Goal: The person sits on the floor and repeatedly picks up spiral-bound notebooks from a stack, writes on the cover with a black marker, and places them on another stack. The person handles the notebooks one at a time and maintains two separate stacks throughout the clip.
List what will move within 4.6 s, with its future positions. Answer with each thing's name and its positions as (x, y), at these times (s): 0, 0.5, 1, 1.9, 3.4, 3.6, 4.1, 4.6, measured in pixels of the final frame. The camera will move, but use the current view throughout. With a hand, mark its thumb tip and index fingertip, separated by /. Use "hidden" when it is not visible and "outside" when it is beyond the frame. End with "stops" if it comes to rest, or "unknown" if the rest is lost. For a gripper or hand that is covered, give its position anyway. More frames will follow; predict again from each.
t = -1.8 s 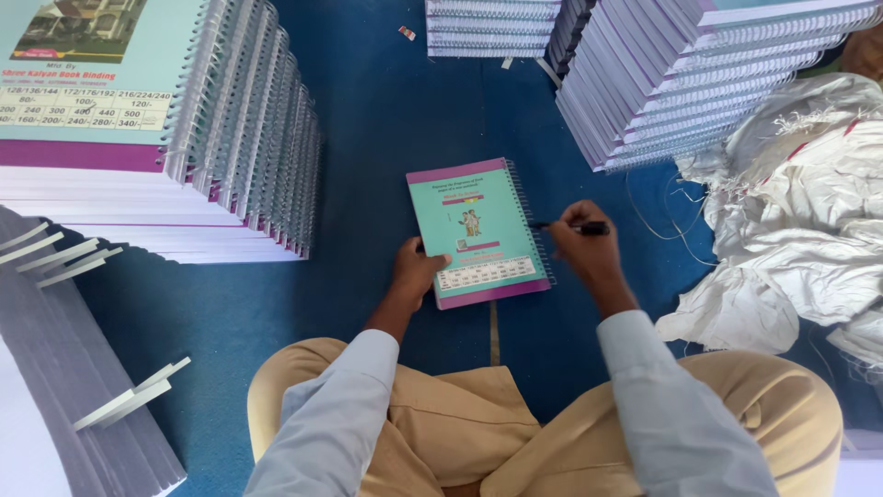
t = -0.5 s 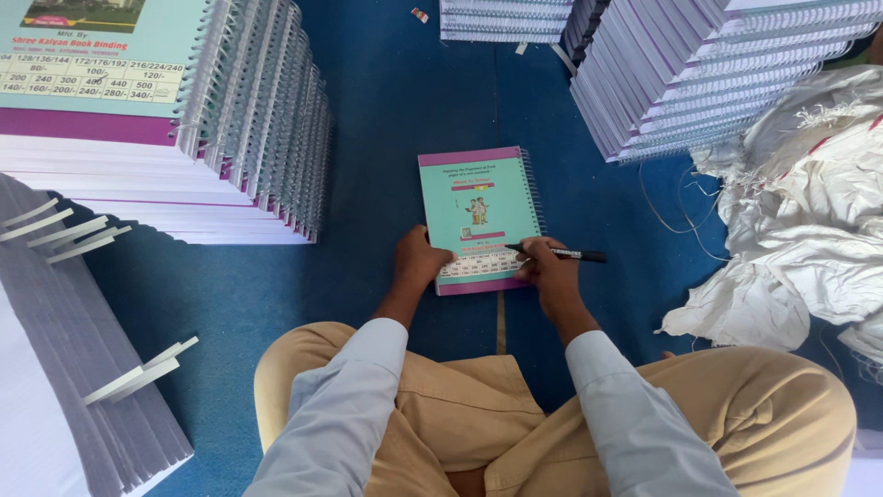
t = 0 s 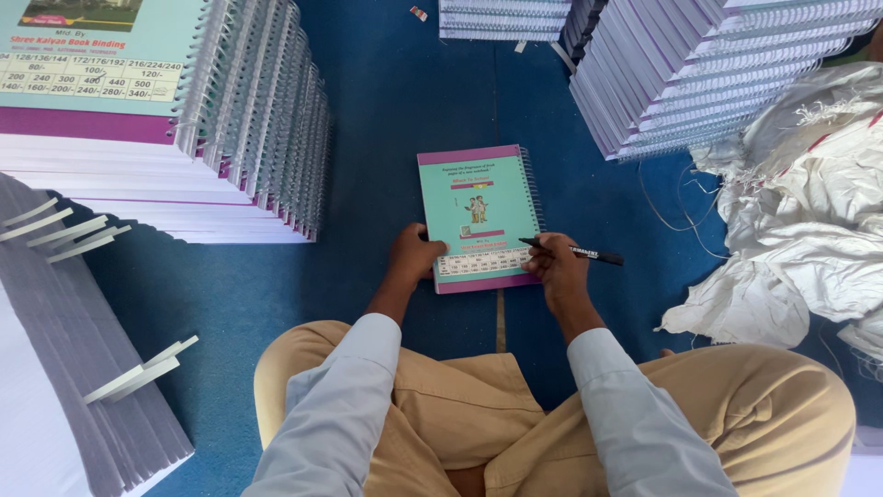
black marker: (574, 251) (571, 251) (568, 250) (552, 258) (547, 258) (567, 250) (581, 250) (568, 240)
right hand: (547, 238)/(538, 238) (544, 238)/(537, 238) (537, 239)/(533, 238) (521, 259)/(517, 257) (521, 258)/(518, 257) (540, 241)/(536, 253) (563, 257)/(579, 277) (553, 238)/(569, 244)

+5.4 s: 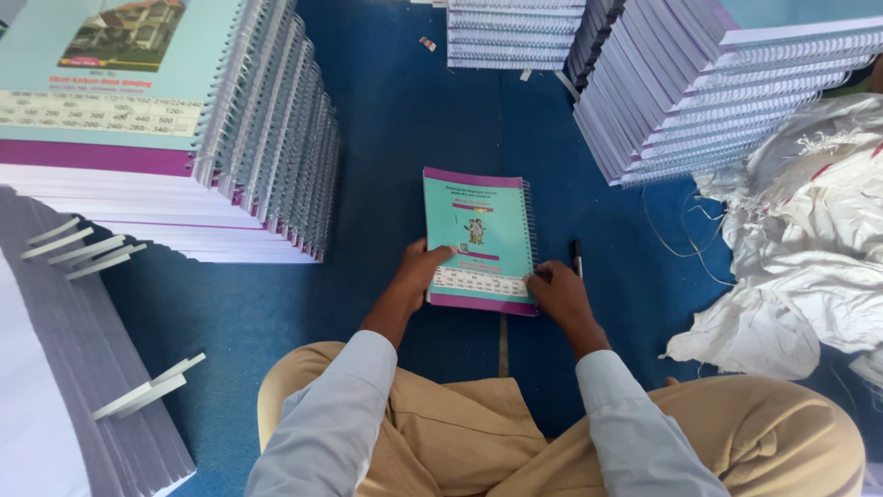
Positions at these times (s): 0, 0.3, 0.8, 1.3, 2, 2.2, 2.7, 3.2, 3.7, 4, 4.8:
teal and purple spiral notebook: (479, 240) (483, 225) (513, 238) (548, 265) (425, 50) outside outside outside outside outside outside
left hand: (454, 250)/(450, 243) (468, 232)/(466, 214) (485, 218)/(505, 194) (486, 142)/(530, 80) (337, 71)/(336, 68) outside outside outside outside outside outside
right hand: (529, 279)/(539, 273) (535, 253)/(547, 233) (535, 229)/(533, 178) (534, 237)/(533, 204) (526, 67)/(519, 61) outside/(442, 3) outside (131, 54)/(172, 43) (135, 56)/(211, 32) (129, 56)/(206, 29) (149, 27)/(265, 55)

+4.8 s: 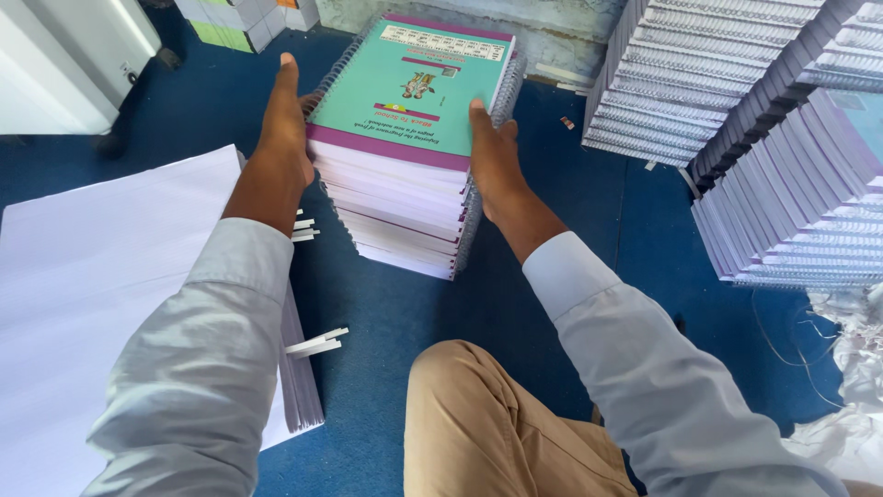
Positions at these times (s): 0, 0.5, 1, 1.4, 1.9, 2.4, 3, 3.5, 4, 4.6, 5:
left hand: (284, 57)/(324, 95) (266, 64)/(297, 100) (447, 210)/(440, 141) (444, 207)/(441, 150) (440, 197)/(430, 135) (439, 196)/(429, 131) (448, 195)/(442, 127) (551, 222)/(536, 159) (689, 283)/(675, 255) (649, 330)/(635, 313) (646, 331)/(633, 313)
right hand: (473, 103)/(508, 124) (501, 105)/(483, 111) (554, 145)/(539, 165) (554, 93)/(552, 110) (514, 20)/(506, 32) (515, 24)/(514, 48) (513, 24)/(508, 46) (594, 82)/(589, 93) (684, 227)/(672, 232) (722, 343)/(720, 347) (740, 343)/(748, 335)

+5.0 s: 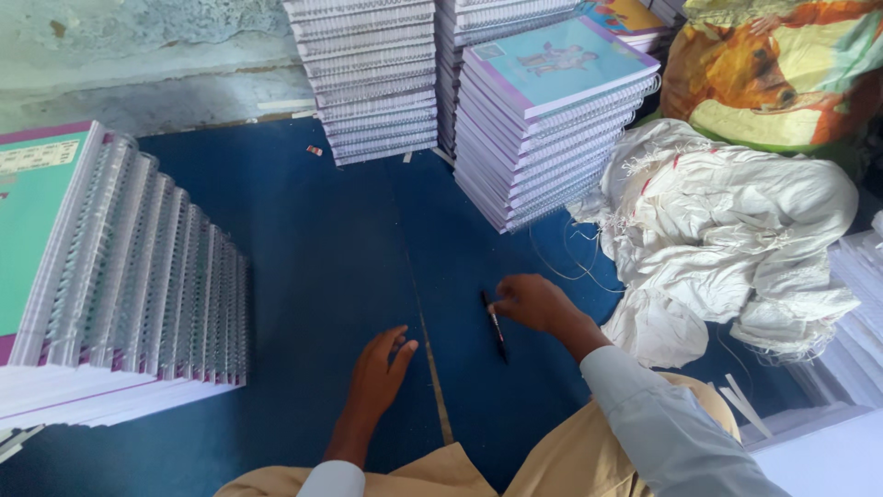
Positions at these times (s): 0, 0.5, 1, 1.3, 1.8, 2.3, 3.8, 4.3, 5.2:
teal and purple spiral notebook: (559, 61) (559, 61) (559, 61) (559, 61) (566, 61) (565, 62) (410, 285) (431, 283) (401, 265)
left hand: (413, 343)/(403, 327) (412, 333)/(402, 322) (410, 327)/(402, 318) (410, 326)/(402, 316) (406, 322)/(401, 315) (404, 320)/(400, 314) (347, 303)/(323, 281) (370, 306)/(352, 293) (398, 277)/(398, 261)
right hand: (493, 307)/(501, 292) (516, 144)/(531, 133) (520, 108)/(534, 91) (521, 104)/(533, 90) (510, 119)/(521, 107) (517, 115)/(522, 104) (386, 237)/(400, 235) (483, 242)/(471, 243) (494, 269)/(500, 210)

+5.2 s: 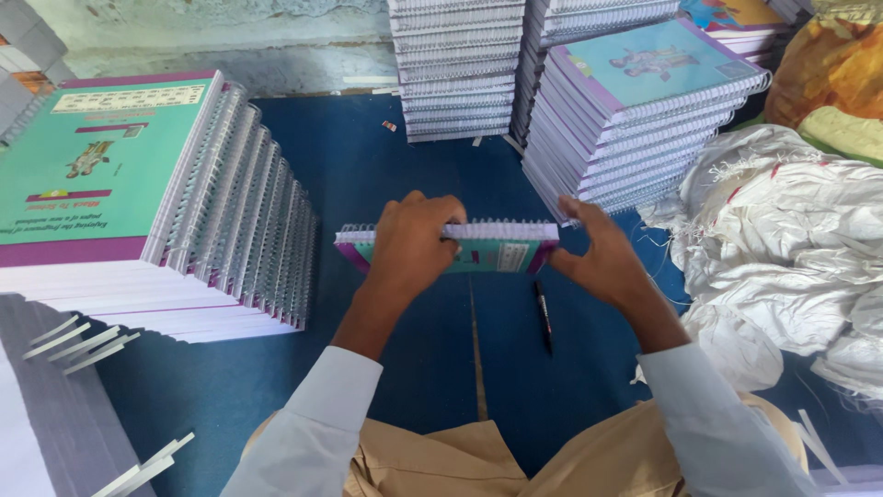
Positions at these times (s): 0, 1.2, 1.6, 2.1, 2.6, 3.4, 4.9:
teal and purple spiral notebook: (453, 248) (446, 287) (451, 286) (451, 273) (449, 280) (446, 294) (445, 295)
black marker: (544, 316) (544, 316) (544, 316) (544, 316) (544, 316) (544, 316) (509, 327)
left hand: (456, 245)/(459, 228) (440, 267)/(454, 260) (456, 235)/(472, 217) (394, 283)/(399, 290) (415, 291)/(402, 277) (416, 299)/(406, 290) (425, 328)/(403, 301)
right hand: (551, 253)/(566, 196) (485, 312)/(489, 287) (464, 277)/(468, 240) (482, 272)/(486, 252) (482, 277)/(499, 262) (513, 278)/(519, 279) (480, 329)/(478, 320)

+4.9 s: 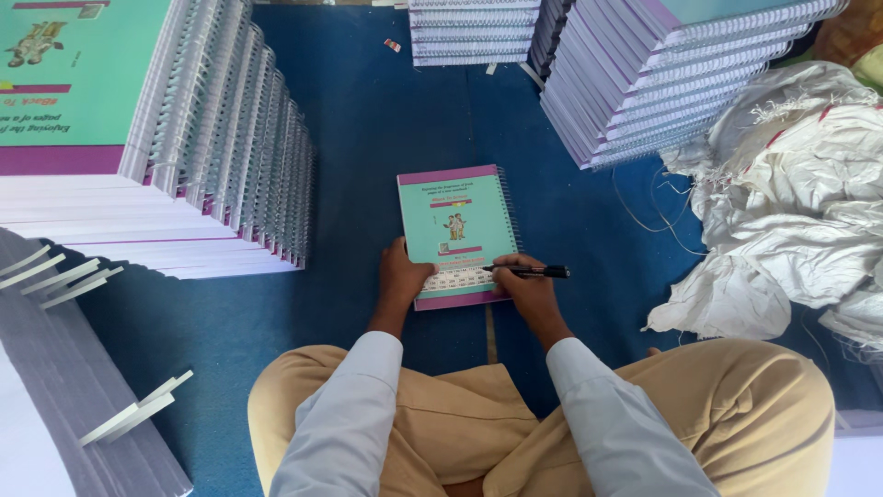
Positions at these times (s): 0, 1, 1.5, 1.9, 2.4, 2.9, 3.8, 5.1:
teal and purple spiral notebook: (459, 236) (457, 237) (457, 237) (459, 237) (461, 235) (461, 233) (456, 215) outside
black marker: (530, 271) (518, 273) (523, 272) (545, 241) (562, 252) (560, 253) (562, 249) hidden
left hand: (436, 269)/(412, 240) (435, 270)/(409, 240) (436, 271)/(407, 240) (433, 264)/(411, 241) (426, 246)/(424, 249) (430, 248)/(415, 240) (423, 222)/(414, 200) outside
right hand: (497, 272)/(494, 263) (489, 276)/(489, 270) (495, 275)/(491, 268) (526, 238)/(527, 261) (548, 259)/(562, 278) (551, 262)/(570, 277) (505, 237)/(496, 246) (305, 3)/outside

